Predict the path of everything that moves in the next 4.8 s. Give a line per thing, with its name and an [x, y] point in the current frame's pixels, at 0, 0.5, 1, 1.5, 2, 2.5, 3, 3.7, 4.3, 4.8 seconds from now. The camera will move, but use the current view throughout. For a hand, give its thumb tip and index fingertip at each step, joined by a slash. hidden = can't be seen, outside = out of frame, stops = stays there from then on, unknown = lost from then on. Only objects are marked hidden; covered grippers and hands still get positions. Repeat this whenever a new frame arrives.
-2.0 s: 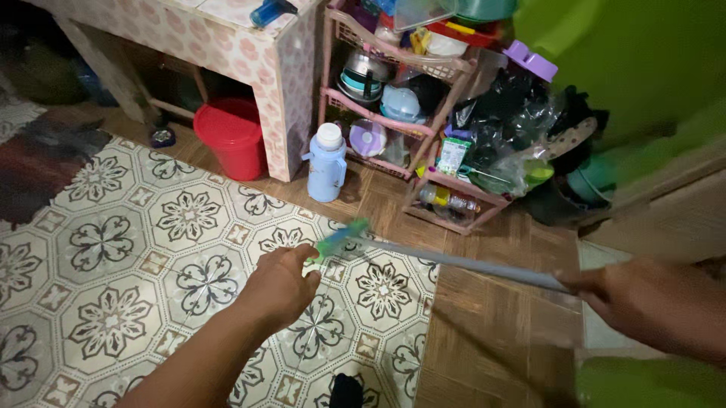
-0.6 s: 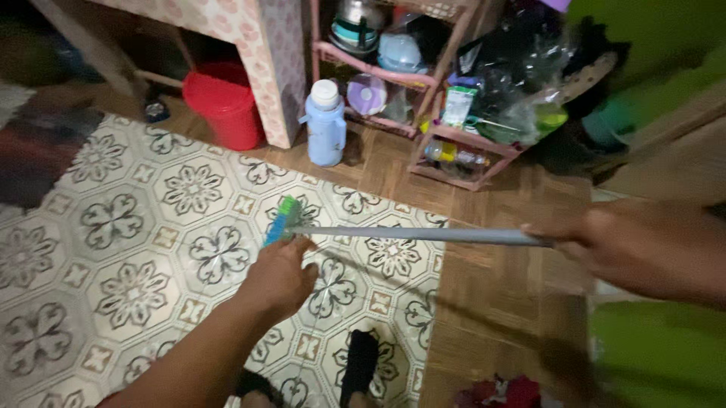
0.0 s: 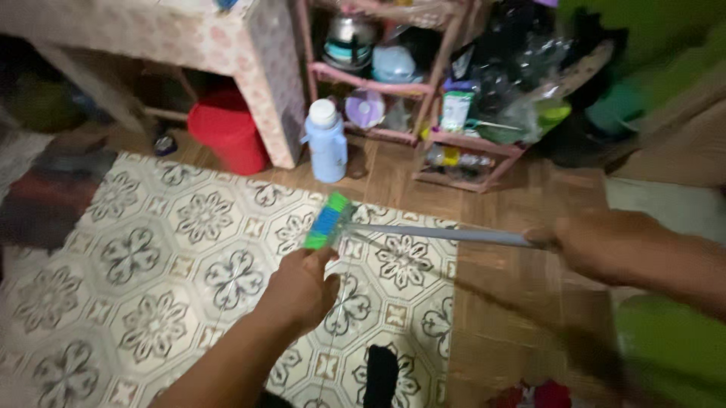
broom with gray handle and green-blue bristles: [465, 235] [594, 233] [533, 228] [558, 237] [582, 247] [585, 249] [533, 228] [406, 167] [462, 188] [551, 146]
left hand: [335, 280]/[333, 256] [371, 264]/[372, 245] [367, 272]/[364, 252] [361, 279]/[361, 259] [397, 262]/[399, 241] [415, 245]/[420, 226] [472, 248]/[487, 199] [401, 193]/[397, 181] [491, 190]/[463, 188] [631, 137]/[582, 139]
right hand: [566, 245]/[543, 246] [696, 253]/[675, 246] [637, 249]/[615, 241] [665, 258]/[644, 253] [681, 278]/[651, 268] [674, 291]/[665, 285] [633, 251]/[625, 248] [395, 227]/[412, 224] [406, 213]/[405, 217] [494, 187]/[507, 186]

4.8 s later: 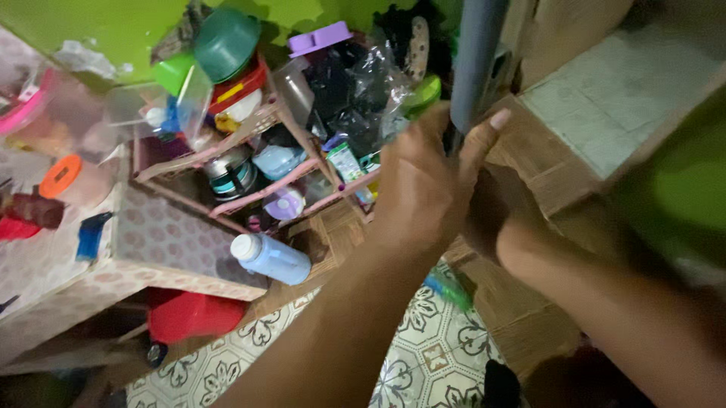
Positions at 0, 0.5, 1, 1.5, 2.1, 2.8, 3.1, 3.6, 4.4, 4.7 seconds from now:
broom with gray handle and green-blue bristles: [456, 142] [473, 148] [507, 93] [586, 85] [639, 16] [617, 37] [601, 36] outside outside [577, 67]
left hand: [503, 118]/[470, 134] [532, 103]/[505, 143] [560, 63]/[528, 60] [663, 40]/[611, 78] outside outside outside outside outside outside
right hand: [444, 196]/[456, 181] [443, 226]/[450, 217] [480, 200]/[488, 164] [525, 201]/[525, 180] [549, 136]/[555, 135] [598, 71]/[609, 87] [612, 88]/[581, 115] [611, 73]/[602, 69] [600, 19]/[599, 30] [551, 70]/[546, 83]

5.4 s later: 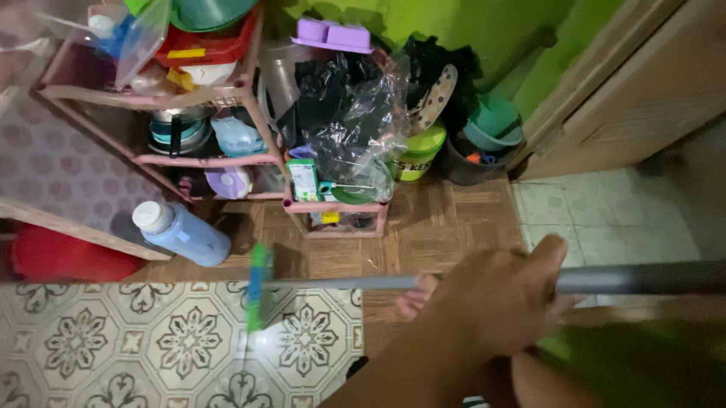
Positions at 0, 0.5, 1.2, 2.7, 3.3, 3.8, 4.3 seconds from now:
broom with gray handle and green-blue bristles: [403, 282] [451, 238] [662, 170] outside [656, 146] [582, 158] [610, 146]
left hand: [585, 298]/[553, 270] [444, 289]/[430, 243] [621, 251]/[607, 181] [568, 245]/[533, 201] [603, 208]/[585, 160] [551, 182]/[549, 172] [580, 180]/[568, 151]
right hand: [426, 281]/[415, 291] [457, 229]/[459, 242] [719, 138]/[709, 158] outside outside [636, 122]/[625, 133] [618, 130]/[614, 144]

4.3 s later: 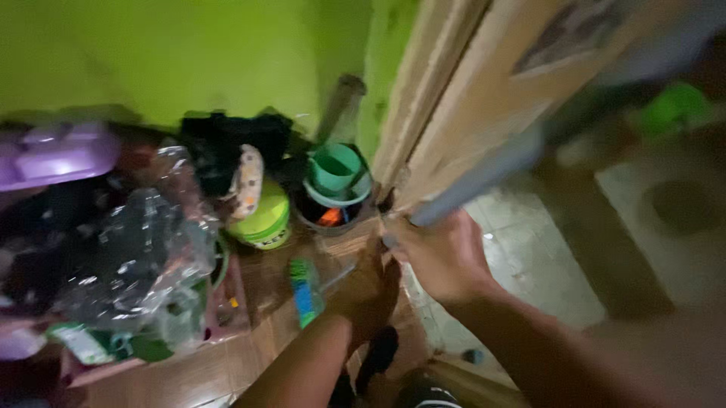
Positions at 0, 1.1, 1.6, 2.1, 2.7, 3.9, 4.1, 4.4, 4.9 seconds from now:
broom with gray handle and green-blue bristles: [408, 224] [427, 210] [577, 121] [679, 104] outside outside outside outside outside
left hand: [400, 261]/[386, 226] [393, 260]/[399, 236] [540, 174]/[547, 155] [667, 137]/[623, 134] [661, 215]/[632, 211] outside/[722, 368] outside outside outside
right hand: [398, 224]/[405, 229] [409, 220]/[421, 212] [556, 128]/[577, 118] [702, 110]/[703, 86] [700, 162]/[708, 169] outside outside outside outside

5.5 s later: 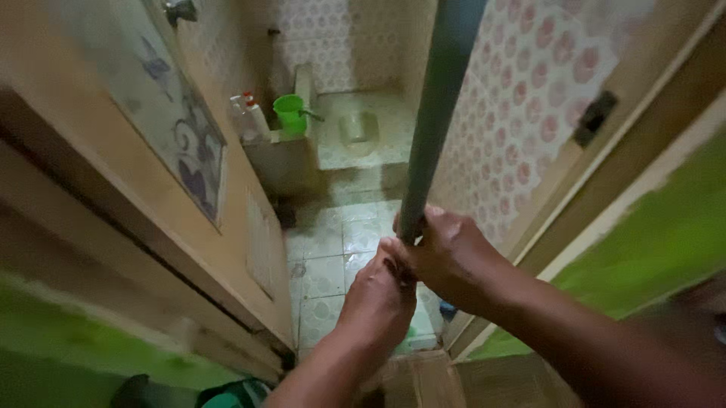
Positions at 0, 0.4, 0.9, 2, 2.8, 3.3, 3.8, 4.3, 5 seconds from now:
broom with gray handle and green-blue bristles: [408, 236] [459, 267] [586, 374] hidden hidden hidden hidden hidden hidden
left hand: [408, 262]/[402, 261] [453, 299]/[448, 294] outside outside unknown
right hand: [386, 241]/[404, 239] [433, 280]/[448, 272] [546, 366]/[557, 365] unknown

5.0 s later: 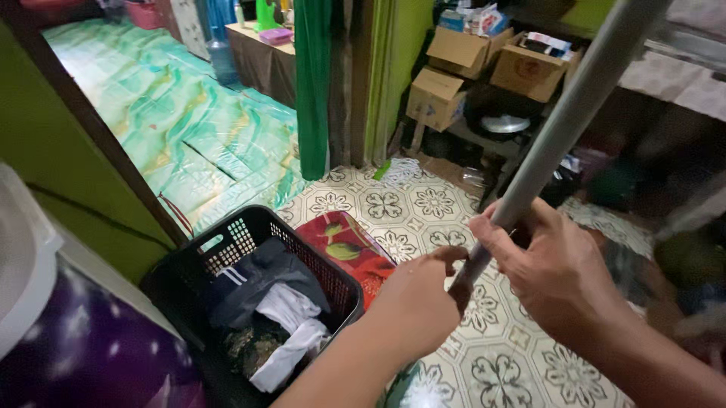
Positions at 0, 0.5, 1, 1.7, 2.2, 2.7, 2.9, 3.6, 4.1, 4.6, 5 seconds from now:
broom with gray handle and green-blue bristles: [479, 258] [519, 162] [509, 128] [493, 66] [485, 39] [457, 48] [441, 30] outside outside outside hidden
left hand: [462, 287]/[459, 262] [525, 197]/[507, 185] [512, 159]/[505, 142] [465, 77]/[461, 72] [448, 38]/[441, 41] [432, 22]/[426, 26] [425, 11]/[418, 6] outside outside [318, 5]/[319, 22] [280, 50]/[270, 45]
right hand: [480, 229]/[491, 236] [511, 151]/[505, 158] [498, 120]/[501, 123] [483, 62]/[499, 62] [478, 43]/[486, 37] [453, 65]/[459, 71] [439, 48]/[444, 56] outside outside [338, 6]/[347, 25] [300, 55]/[282, 52]

